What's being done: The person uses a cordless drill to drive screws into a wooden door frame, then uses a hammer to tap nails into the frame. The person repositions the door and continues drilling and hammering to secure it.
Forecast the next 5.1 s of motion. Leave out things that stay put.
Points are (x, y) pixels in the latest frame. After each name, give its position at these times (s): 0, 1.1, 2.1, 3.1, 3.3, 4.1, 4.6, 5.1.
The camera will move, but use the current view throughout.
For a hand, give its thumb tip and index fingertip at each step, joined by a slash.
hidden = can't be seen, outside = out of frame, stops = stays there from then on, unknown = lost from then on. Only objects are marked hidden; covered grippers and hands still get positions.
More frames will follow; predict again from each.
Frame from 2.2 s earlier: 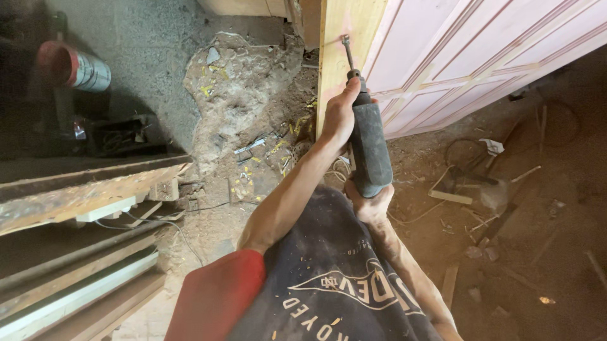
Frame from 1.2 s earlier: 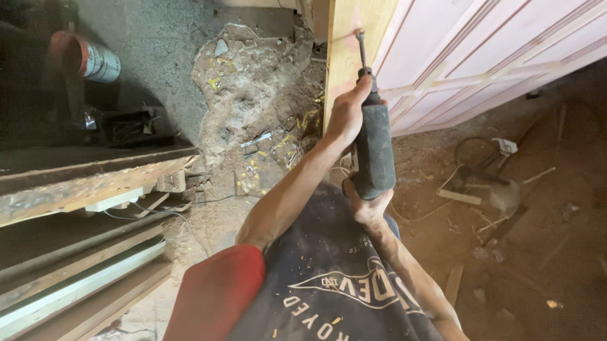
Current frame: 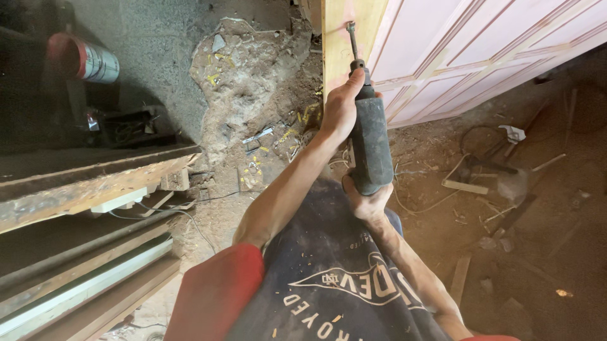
dark gray electric drill: (369, 133) (356, 125) (357, 124) (354, 113) (365, 110) (350, 99) (367, 90) (378, 107)
left hand: (356, 70)/(371, 85) (353, 97)/(367, 97) (356, 114)/(371, 101) (343, 107)/(366, 80) (366, 97)/(375, 84) (346, 82)/(364, 73) (372, 78)/(376, 71) (355, 41)/(376, 52)
right hand: (348, 177)/(351, 169) (357, 170)/(375, 138) (365, 169)/(382, 135) (377, 155)/(385, 118) (376, 158)/(385, 125) (357, 143)/(372, 112) (378, 139)/(385, 109) (386, 156)/(403, 120)

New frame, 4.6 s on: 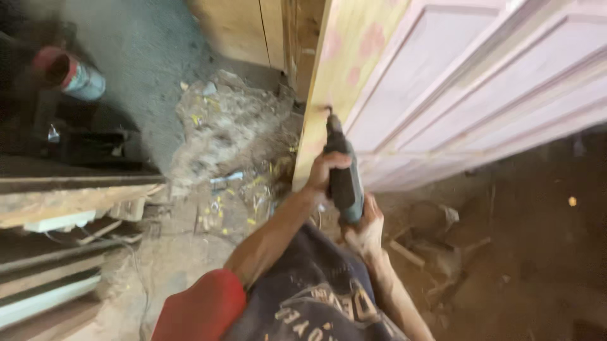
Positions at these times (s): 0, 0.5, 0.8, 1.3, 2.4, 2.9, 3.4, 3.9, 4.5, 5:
dark gray electric drill: (343, 175) (350, 190) (348, 200) (331, 207) (331, 200) (332, 200) (338, 204) (336, 203) (337, 201) (343, 203)
left hand: (348, 167)/(352, 162) (338, 138)/(354, 149) (335, 150)/(349, 161) (323, 160)/(332, 171) (319, 153)/(336, 163) (332, 174)/(340, 178) (330, 167)/(340, 176) (329, 167)/(339, 177) (320, 167)/(337, 167) (345, 183)/(341, 174)
right hand: (348, 218)/(356, 194) (353, 234)/(370, 205) (344, 241)/(364, 212) (327, 243)/(339, 222) (332, 242)/(345, 217) (333, 235)/(346, 209) (336, 238)/(349, 213) (333, 238)/(348, 212) (345, 234)/(353, 209) (351, 238)/(359, 206)

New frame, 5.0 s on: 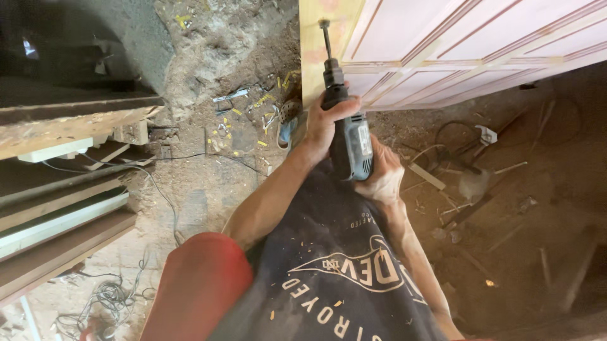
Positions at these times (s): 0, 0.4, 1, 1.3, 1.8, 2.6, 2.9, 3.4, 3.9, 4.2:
dark gray electric drill: (349, 128) (351, 134) (344, 133) (344, 131) (352, 135) (351, 117) (352, 119) (345, 138) (332, 136) (327, 132)
left hand: (354, 105)/(350, 89) (363, 107)/(357, 105) (348, 107)/(356, 91) (347, 113)/(355, 93) (368, 116)/(356, 107) (342, 58)/(354, 75) (346, 70)/(355, 88) (342, 82)/(349, 106) (337, 85)/(340, 108) (330, 80)/(335, 100)
right hand: (354, 168)/(368, 133) (349, 174)/(365, 142) (347, 181)/(368, 141) (346, 172)/(368, 139) (340, 170)/(352, 154) (351, 159)/(372, 118) (351, 169)/(372, 132) (337, 176)/(359, 153) (319, 172)/(342, 150) (318, 175)/(337, 146)

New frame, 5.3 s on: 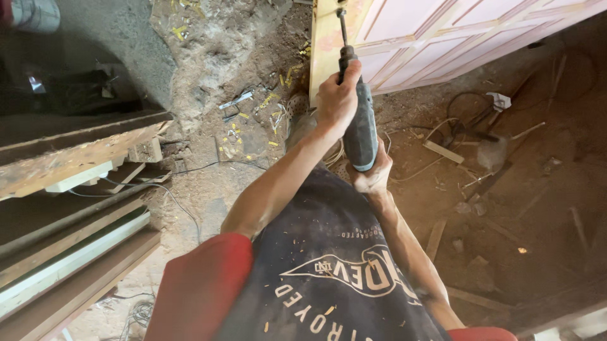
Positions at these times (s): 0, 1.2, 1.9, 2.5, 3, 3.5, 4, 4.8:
dark gray electric drill: (359, 117) (375, 114) (373, 109) (377, 95) (368, 88) (368, 79) (369, 98) (370, 102)
left hand: (359, 66)/(360, 83) (378, 96)/(367, 91) (361, 87)/(372, 83) (380, 72)/(375, 70) (368, 74)/(367, 66) (372, 68)/(371, 63) (369, 74)/(370, 75) (345, 40)/(362, 61)
right hand: (353, 160)/(367, 133) (359, 155)/(366, 133) (359, 153)/(381, 115) (359, 136)/(373, 112) (354, 131)/(375, 98) (358, 131)/(371, 102) (363, 135)/(382, 97) (364, 148)/(385, 111)

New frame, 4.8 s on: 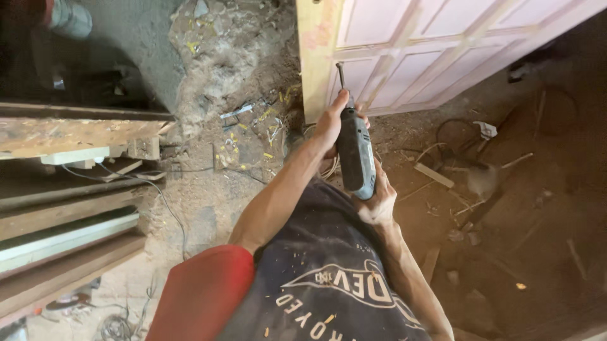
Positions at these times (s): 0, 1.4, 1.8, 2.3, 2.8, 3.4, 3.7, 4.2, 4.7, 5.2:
dark gray electric drill: (355, 152) (437, 190) (429, 165) (440, 197) stops
claw hammer: hidden hidden hidden (508, 148) (508, 148) (508, 148) (454, 138) (505, 170) (452, 179) (461, 165)
wooden-handled chisel: hidden hidden hidden hidden (434, 80) (438, 95) (485, 111) (518, 108) (443, 120) (462, 98)
left hand: (343, 90)/(359, 108) (409, 183)/(403, 180) (425, 168)/(418, 166) (462, 157)/(455, 158) (442, 131)/(435, 126) (420, 106)/(415, 96) (462, 119)/(457, 116) (499, 111)/(491, 106) (458, 114)/(453, 105) (485, 101)/(482, 97)
right hand: (355, 187)/(375, 156) (414, 184)/(424, 184) (414, 170)/(419, 159) (432, 179)/(434, 179) (427, 164)/(436, 167) (418, 148)/(421, 146) (424, 146)/(427, 141) (501, 163)/(494, 165) (445, 172)/(445, 169) (452, 160)/(449, 161)

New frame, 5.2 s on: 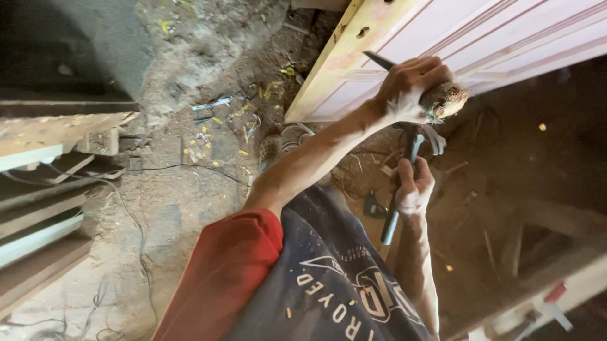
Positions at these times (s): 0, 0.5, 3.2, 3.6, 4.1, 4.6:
claw hammer: (408, 170) (438, 178) (419, 120) (331, 184) (346, 182) (368, 193)
wooden-handled chisel: (422, 83) (427, 80) (418, 48) (358, 133) (348, 171) (380, 171)
left hand: (445, 92)/(445, 84) (458, 90)/(462, 71) (427, 43)/(418, 29) (354, 148)/(347, 134) (344, 190)/(360, 164) (318, 87)/(317, 79)
right hand: (405, 162)/(401, 164) (430, 166)/(428, 164) (474, 124)/(467, 109) (329, 165)/(325, 169) (329, 166)/(350, 160) (345, 151)/(358, 148)

